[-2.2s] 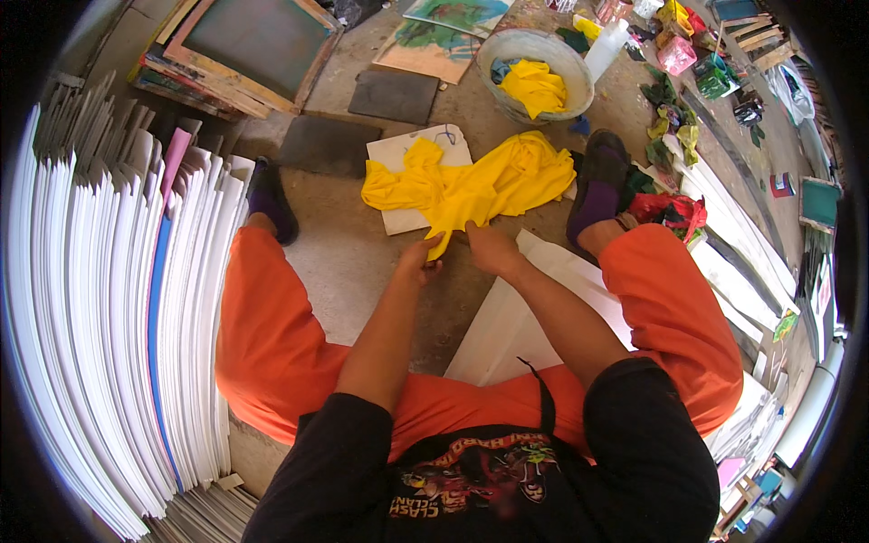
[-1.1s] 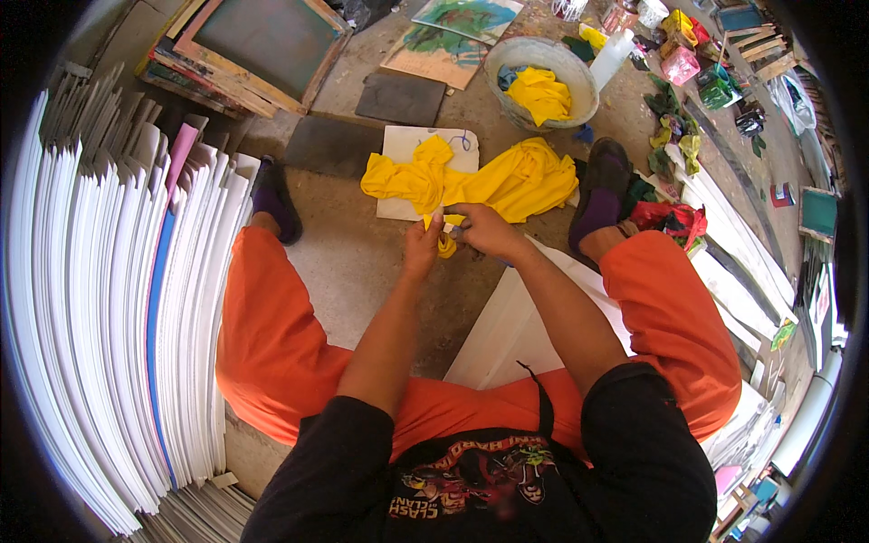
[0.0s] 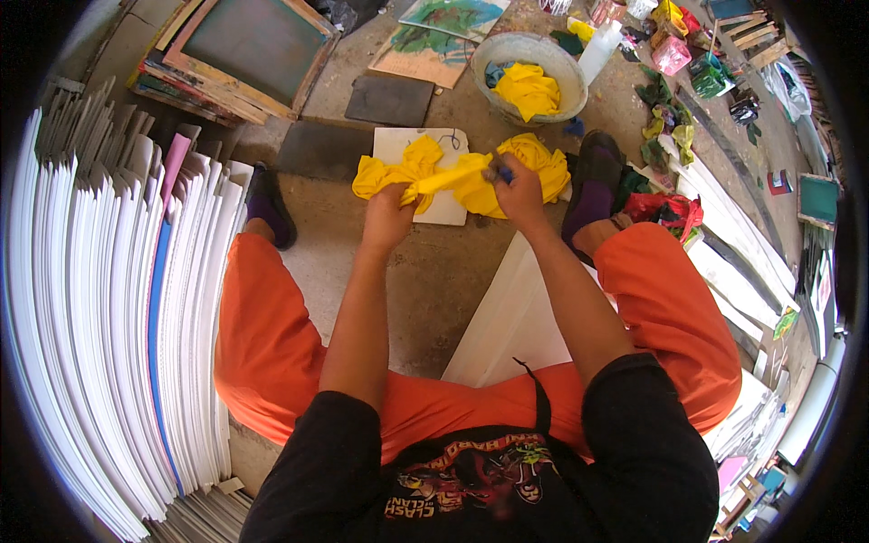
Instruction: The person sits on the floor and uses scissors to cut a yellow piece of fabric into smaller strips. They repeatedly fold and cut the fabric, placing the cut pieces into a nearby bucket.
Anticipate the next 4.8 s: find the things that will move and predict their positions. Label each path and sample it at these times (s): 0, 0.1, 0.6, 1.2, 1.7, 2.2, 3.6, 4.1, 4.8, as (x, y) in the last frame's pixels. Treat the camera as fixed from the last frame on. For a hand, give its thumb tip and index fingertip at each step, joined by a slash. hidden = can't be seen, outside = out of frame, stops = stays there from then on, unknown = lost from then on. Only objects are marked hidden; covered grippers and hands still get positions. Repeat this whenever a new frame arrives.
large yellow fabric: (459, 176) (460, 185) (463, 192) (461, 189) (464, 185) (462, 183) (467, 182) (470, 178) (481, 178)
blue-handled scissors: (500, 172) (496, 200) (432, 246) (432, 236) (450, 230) (453, 219) (449, 238) (453, 225) (488, 211)
left hand: (419, 199)/(412, 185) (415, 213)/(412, 200) (411, 241)/(409, 229) (418, 231)/(417, 224) (432, 221)/(438, 229) (383, 214)/(383, 213) (423, 218)/(427, 234) (438, 219)/(440, 235) (439, 165)/(439, 171)
right hand: (488, 175)/(496, 168) (489, 203)/(496, 191) (444, 259)/(439, 228) (442, 239)/(425, 220) (451, 232)/(439, 206) (451, 226)/(440, 199) (435, 232)/(420, 202) (449, 223)/(436, 190) (467, 199)/(467, 196)

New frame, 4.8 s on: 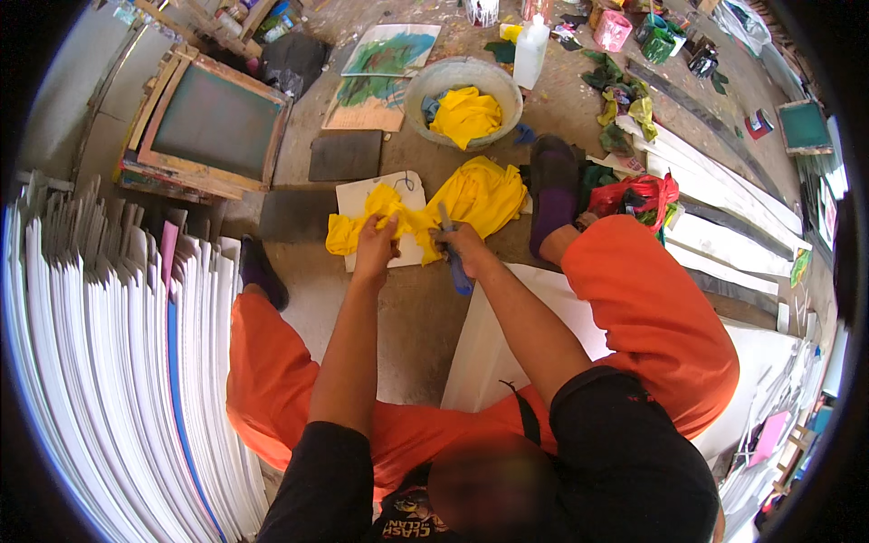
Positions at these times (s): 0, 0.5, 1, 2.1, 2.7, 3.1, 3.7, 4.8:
large yellow fabric: (437, 214) (462, 202) (466, 199) (417, 225) (419, 224) (419, 224) (412, 232) (411, 224)
blue-handled scissors: (451, 244) (454, 240) (448, 230) (438, 237) (448, 206) (464, 198) (430, 250) (414, 241)
cut yellow fabric strip: (384, 221) (448, 126) hidden hidden hidden hidden hidden hidden
left hand: (390, 215)/(394, 219) (443, 124)/(417, 113) (435, 95)/(422, 101) (419, 256)/(400, 237) (395, 259)/(399, 256) (376, 227)/(376, 219) (358, 254)/(359, 244) (382, 249)/(385, 240)
right hand: (427, 238)/(429, 235) (432, 227)/(436, 231) (430, 212)/(432, 219) (431, 248)/(428, 232) (432, 207)/(445, 203) (449, 200)/(466, 197) (422, 264)/(422, 252) (414, 249)/(404, 233)

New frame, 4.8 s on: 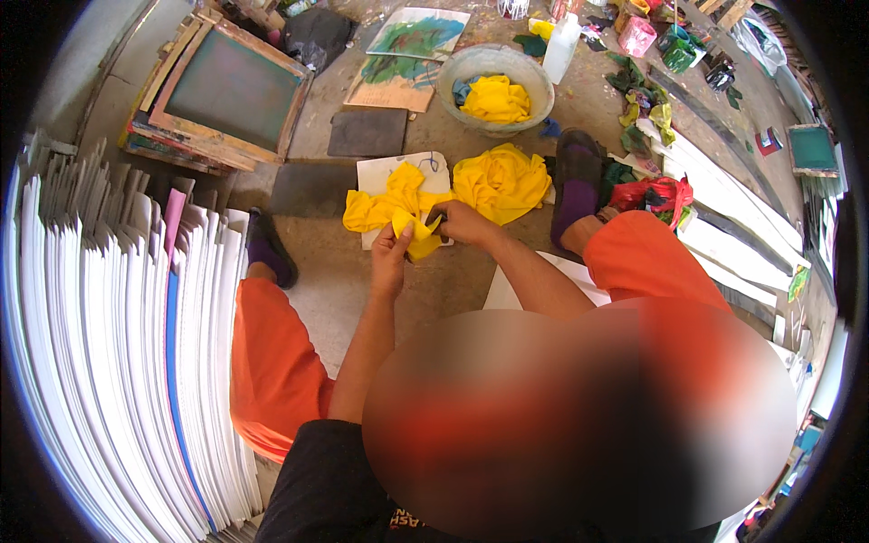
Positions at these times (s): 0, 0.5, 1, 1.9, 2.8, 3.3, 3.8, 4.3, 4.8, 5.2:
large yellow fabric: (437, 204) (443, 187) (441, 208) (445, 207) (445, 206) (447, 197) (456, 199) (445, 204) stops
blue-handled scissors: (437, 221) (456, 210) (464, 228) (458, 244) (449, 262) (452, 246) (466, 236) (479, 214) (411, 265) (414, 256)
left hand: (407, 226)/(410, 217) (363, 211)/(370, 198) (406, 258)/(394, 262) (423, 259)/(410, 264) (424, 253)/(423, 261) (431, 237)/(401, 219) (447, 239)/(448, 244) (408, 247)/(396, 229) (389, 254)/(378, 227) (402, 256)/(383, 229)
right hand: (438, 229)/(428, 213) (450, 215)/(451, 200) (459, 235)/(467, 220) (458, 250)/(463, 241) (463, 272)/(442, 244) (454, 249)/(436, 230) (462, 238)/(454, 214) (483, 223)/(469, 196) (419, 272)/(408, 235) (421, 261)/(413, 231)

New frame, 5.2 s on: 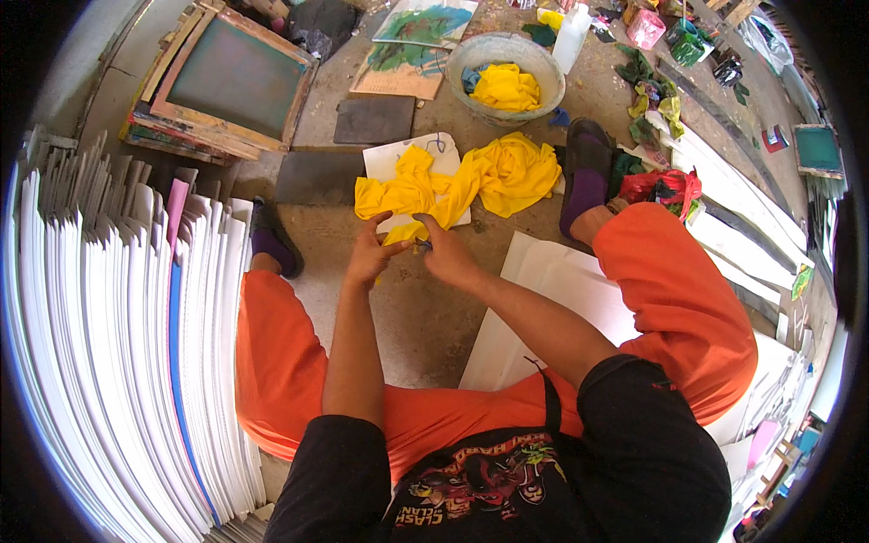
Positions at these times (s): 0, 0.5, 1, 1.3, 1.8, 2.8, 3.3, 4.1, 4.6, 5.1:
large yellow fabric: (451, 193) (449, 193) (451, 194) (454, 189) (457, 190) (461, 196) (471, 182) (471, 176) (503, 168) (458, 180)
blue-handled scissors: (422, 244) (429, 240) (428, 241) (430, 239) (441, 239) (404, 236) (433, 216) (493, 183) (526, 169) (479, 185)
cut yellow fabric strip: hidden hidden hidden hidden hidden hidden hidden (416, 199) (486, 79) hidden
left hand: (410, 245)/(390, 217) (376, 221)/(383, 228) (407, 228)/(405, 234) (422, 229)/(419, 227) (423, 246)/(424, 235) (380, 239)/(375, 199) (416, 219)/(423, 222) (399, 173)/(415, 177) (481, 71)/(471, 77) (442, 167)/(439, 174)
right hand: (429, 250)/(421, 219) (437, 244)/(422, 224) (436, 247)/(422, 221) (431, 244)/(418, 217) (446, 240)/(426, 201) (408, 240)/(394, 209) (435, 222)/(422, 194) (474, 172)/(474, 171) (519, 144)/(518, 146) (457, 197)/(471, 178)

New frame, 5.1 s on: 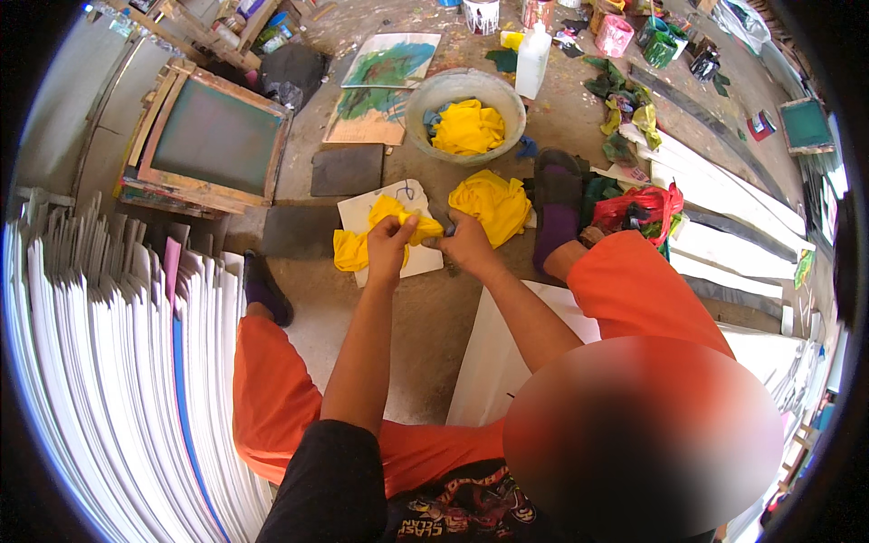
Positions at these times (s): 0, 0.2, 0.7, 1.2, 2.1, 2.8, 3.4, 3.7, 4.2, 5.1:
large yellow fabric: (428, 227) (416, 239) (364, 217) (381, 153) (363, 193) (321, 203) (382, 251) (383, 188) (452, 117) (401, 259)
blue-handled scissors: (449, 229) (447, 241) (492, 184) (481, 29) (399, 78) (352, 125) (504, 173) (590, 55) (722, 19) (447, 321)
left hand: (410, 217)/(410, 223) (360, 236)/(370, 235) (175, 219)/(203, 196) (202, 174)/(223, 157) (193, 200)/(214, 188) (220, 193)/(226, 195) (256, 243)/(252, 244) (118, 206)/(141, 190) (90, 114)/(118, 85) (399, 328)/(428, 320)
right hand: (428, 244)/(442, 223) (437, 261)/(448, 232) (472, 187)/(477, 183) outside/(430, 8) (328, 32)/(337, 35) (318, 99)/(336, 98) (470, 145)/(475, 144) outside/(566, 4) unknown

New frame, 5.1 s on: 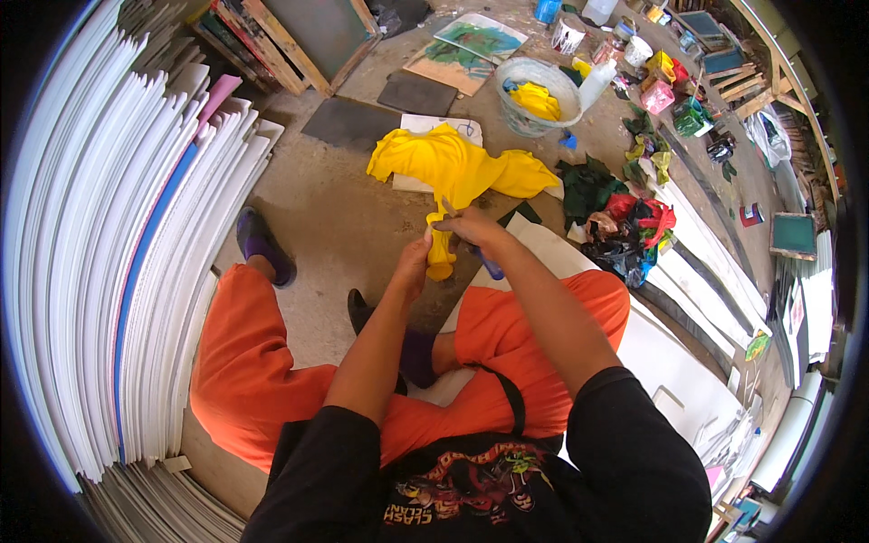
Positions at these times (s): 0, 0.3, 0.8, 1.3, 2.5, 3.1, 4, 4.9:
large yellow fabric: (452, 168) (451, 182) (451, 174) (466, 188) (463, 185) (464, 182) (469, 176) (457, 179)
blue-handled scissors: (470, 238) (490, 254) (477, 225) (511, 210) (420, 263) (432, 241) (441, 239) (423, 241)
left hand: (425, 228)/(447, 237) (428, 248)/(447, 249) (442, 216)/(444, 216) (405, 203)/(424, 203) (390, 206)/(385, 202) (408, 223)/(368, 220) (427, 236)/(425, 240) (365, 210)/(343, 193)
right hand: (435, 226)/(438, 228) (464, 225)/(467, 232) (454, 199)/(456, 197) (509, 173)/(507, 172) (429, 267)/(423, 232) (429, 244)/(424, 219) (441, 236)/(438, 203) (429, 244)/(422, 212)

